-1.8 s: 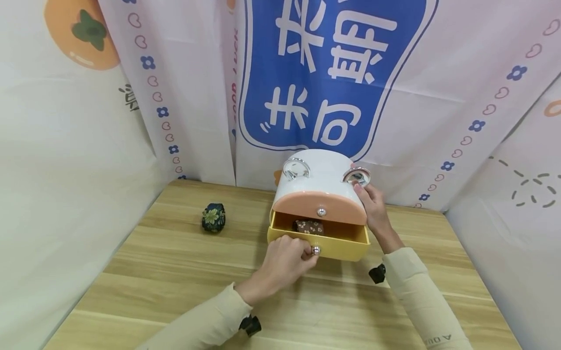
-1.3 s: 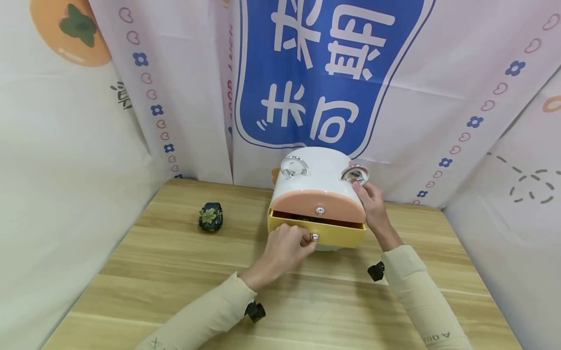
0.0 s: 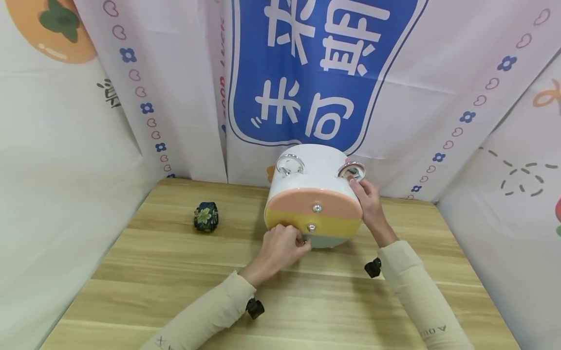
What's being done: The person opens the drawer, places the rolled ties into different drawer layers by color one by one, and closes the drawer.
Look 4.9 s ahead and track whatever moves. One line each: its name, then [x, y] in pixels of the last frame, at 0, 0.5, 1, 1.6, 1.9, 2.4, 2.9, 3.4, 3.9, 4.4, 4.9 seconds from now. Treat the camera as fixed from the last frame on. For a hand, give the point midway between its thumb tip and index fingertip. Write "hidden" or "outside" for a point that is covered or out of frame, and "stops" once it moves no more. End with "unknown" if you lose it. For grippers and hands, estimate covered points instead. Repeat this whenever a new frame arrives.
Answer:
gray-green drawer: [319, 241] [317, 241] [316, 242] [316, 241] [316, 242] [316, 242] [315, 242] [312, 246] [311, 249] [311, 252] [311, 255]
left hand: [295, 246] [296, 250] [297, 248] [298, 249] [297, 249] [298, 250] [298, 252] [298, 259] [298, 270] [296, 277] [297, 284]

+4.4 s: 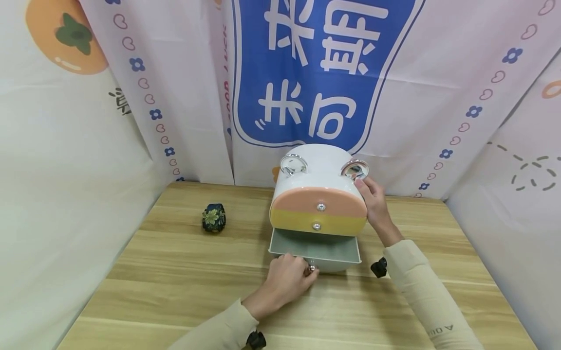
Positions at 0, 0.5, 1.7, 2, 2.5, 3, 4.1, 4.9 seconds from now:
left hand: [301, 276] [302, 282] [281, 282] [261, 274] [219, 255] [211, 241] [208, 223] [210, 226]

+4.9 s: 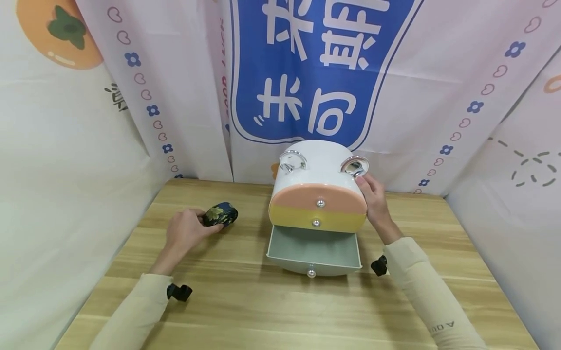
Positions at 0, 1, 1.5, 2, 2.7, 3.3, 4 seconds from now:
rolled navy floral tie: [220, 215] [246, 230] [264, 235] [287, 239] [307, 245] [314, 247] [312, 249]
left hand: [209, 224] [231, 234] [250, 238] [271, 241] [292, 249] [298, 250] [294, 253]

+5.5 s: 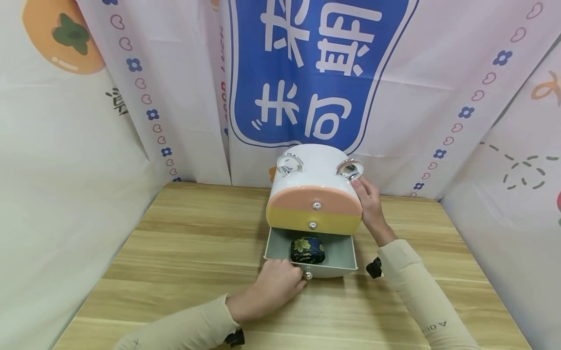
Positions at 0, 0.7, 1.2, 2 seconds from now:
gray-green drawer: [312, 258] [311, 258] [313, 254] [314, 244]
left hand: [291, 282] [291, 279] [294, 272] [291, 256]

